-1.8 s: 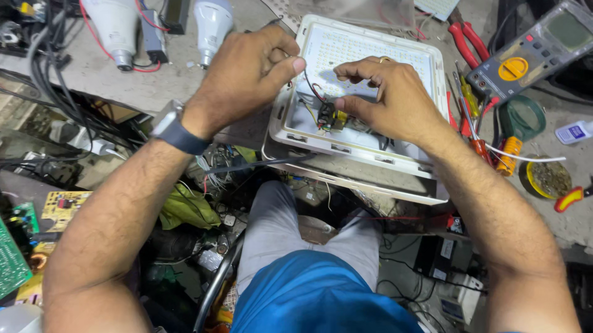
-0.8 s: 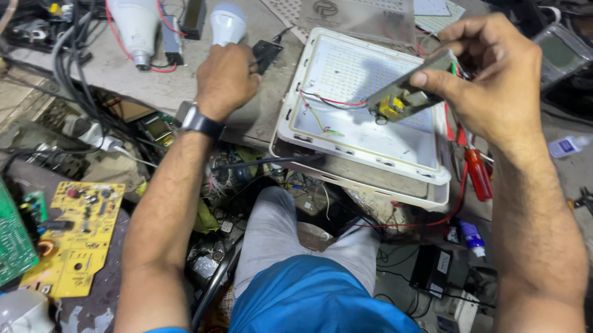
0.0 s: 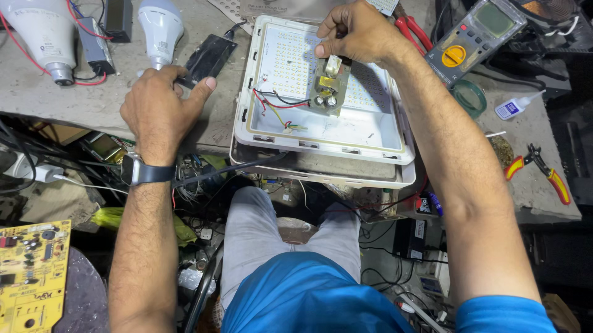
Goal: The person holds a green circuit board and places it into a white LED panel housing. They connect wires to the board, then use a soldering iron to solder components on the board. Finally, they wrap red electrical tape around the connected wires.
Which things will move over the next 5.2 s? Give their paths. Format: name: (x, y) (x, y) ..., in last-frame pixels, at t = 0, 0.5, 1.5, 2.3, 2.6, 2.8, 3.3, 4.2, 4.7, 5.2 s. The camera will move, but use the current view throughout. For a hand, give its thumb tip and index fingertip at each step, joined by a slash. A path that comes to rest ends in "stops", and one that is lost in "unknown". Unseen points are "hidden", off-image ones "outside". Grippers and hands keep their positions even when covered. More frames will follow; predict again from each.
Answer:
green circuit board: (330, 85) (329, 81) (324, 83) (304, 43) (295, 40) (288, 50) (291, 51) (285, 59) (278, 62) (275, 65)
black driver casing: (208, 61) (201, 55) (201, 51) (207, 54) (166, 12) (172, 32) (252, 51) stops
left hand: (226, 70)/(186, 56) (166, 50)/(166, 51) (197, 61)/(176, 56) (198, 53)/(184, 34) (164, 26)/(154, 13) (172, 41)/(162, 15) (260, 56)/(265, 37) (276, 63)/(270, 34) (262, 59)/outside (265, 64)/outside
right hand: (285, 51)/(293, 34) (340, 29)/(352, 23) (315, 90)/(327, 78) (311, 77)/(310, 55) (313, 77)/(307, 53) (308, 81)/(301, 58) (317, 86)/(307, 63) (315, 100)/(299, 77) (310, 99)/(293, 76) (304, 101)/(291, 81)

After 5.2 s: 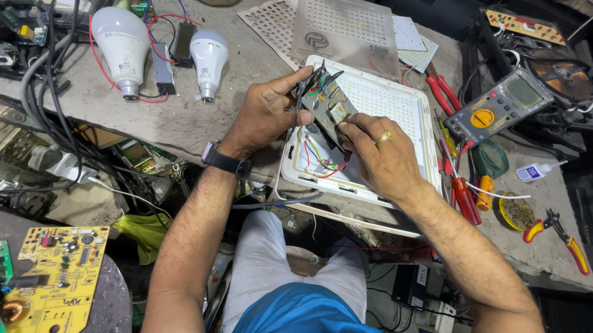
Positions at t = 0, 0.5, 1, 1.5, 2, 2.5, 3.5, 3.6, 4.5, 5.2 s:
green circuit board: (329, 109) (387, 86) (384, 99) (400, 129) (397, 137) (389, 135) (383, 136) stops
black driver casing: (302, 94) (273, 74) (277, 84) stops
left hand: (327, 111)/(323, 53) (266, 42)/(241, 18) (373, 147)/(350, 81) (356, 130)/(383, 104) (349, 141)/(377, 113) (345, 151)/(358, 109) (347, 156)/(353, 113) (349, 154)/(356, 110) (347, 153)/(369, 104) (349, 152)/(367, 103)
right hand: (349, 144)/(342, 126) (391, 107)/(390, 96) (378, 126)/(375, 101) (400, 170)/(397, 158) (393, 170)/(414, 126) (394, 168)/(409, 128) (389, 171)/(412, 128) (388, 171)/(411, 127) (390, 168)/(410, 127) (393, 167)/(414, 126)

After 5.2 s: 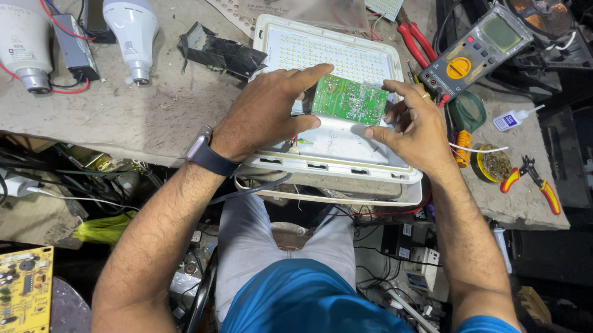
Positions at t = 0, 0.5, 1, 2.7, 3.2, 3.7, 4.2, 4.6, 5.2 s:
green circuit board: (349, 102) (350, 90) (357, 86) (352, 86) (343, 95) (340, 92) (341, 97) stops
soldering iron with pale blue handle: (502, 248) (502, 248) (502, 248) (544, 109) (445, 134) (416, 140) (438, 142) (464, 147) (457, 160)
left hand: (316, 125)/(330, 66) (317, 123)/(314, 74) (323, 112)/(312, 66) (296, 89)/(270, 23) (314, 125)/(324, 69) (309, 121)/(322, 59) (308, 123)/(330, 69) stops
right hand: (367, 135)/(385, 87) (498, 233)/(462, 231) (547, 252)/(497, 231) (578, 175)/(554, 175) (470, 140)/(458, 141) (429, 146)/(432, 143) (460, 143)/(451, 145) (493, 150)/(476, 156) (490, 160)/(474, 165)

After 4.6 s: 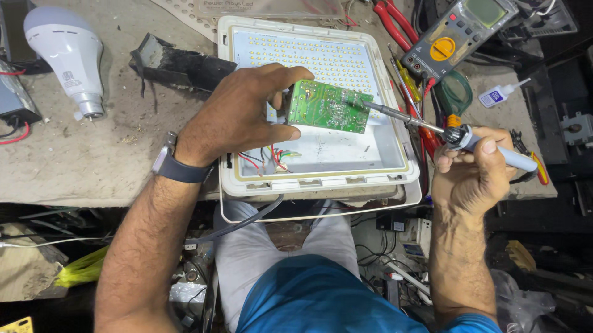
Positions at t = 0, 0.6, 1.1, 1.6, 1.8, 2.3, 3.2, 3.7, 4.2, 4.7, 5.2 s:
soldering iron with pale blue handle: (458, 137) (451, 150) (450, 157) (447, 162) (440, 158) (431, 152) (427, 150) (427, 153) (427, 153) (440, 160) (426, 159)
right hand: (490, 141)/(472, 147) (487, 151)/(470, 156) (465, 169)/(467, 164) (475, 174)/(462, 168) (465, 168)/(457, 163) (451, 163)/(450, 155) (448, 158)/(447, 153) (447, 161)/(445, 157) (448, 160)/(444, 155) (463, 169)/(455, 165) (448, 165)/(443, 164)

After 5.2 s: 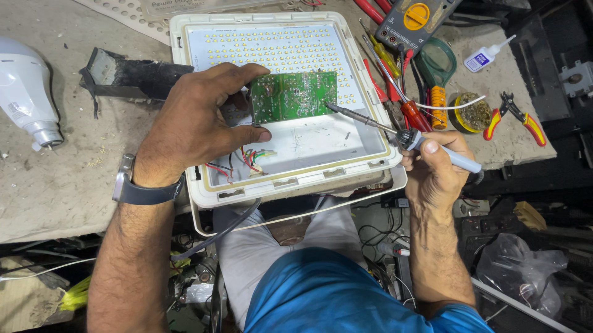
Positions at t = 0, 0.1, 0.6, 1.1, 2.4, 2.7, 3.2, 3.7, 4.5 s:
soldering iron with pale blue handle: (409, 139) (408, 139) (408, 139) (409, 139) (417, 125) (417, 130) (415, 135) (424, 134) (419, 133)
right hand: (431, 143)/(427, 141) (430, 143)/(427, 141) (429, 144)/(425, 141) (432, 143)/(427, 142) (442, 127)/(432, 126) (440, 131)/(433, 129) (437, 137)/(430, 132) (452, 141)/(442, 136) (442, 138)/(436, 132)

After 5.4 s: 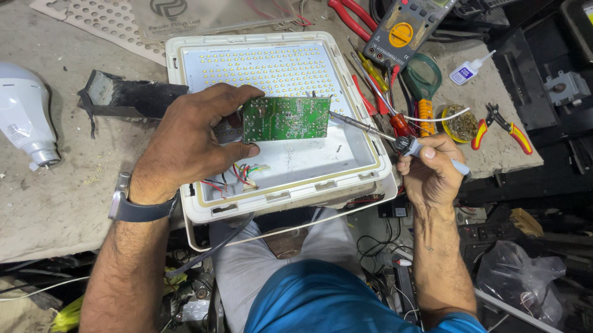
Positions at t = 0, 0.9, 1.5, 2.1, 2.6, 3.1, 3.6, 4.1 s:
soldering iron with pale blue handle: (407, 145) (400, 146) (395, 143) stops
right hand: (429, 150)/(422, 145) (421, 154)/(417, 142) (413, 150)/(410, 141) (418, 147)/(411, 138) stops

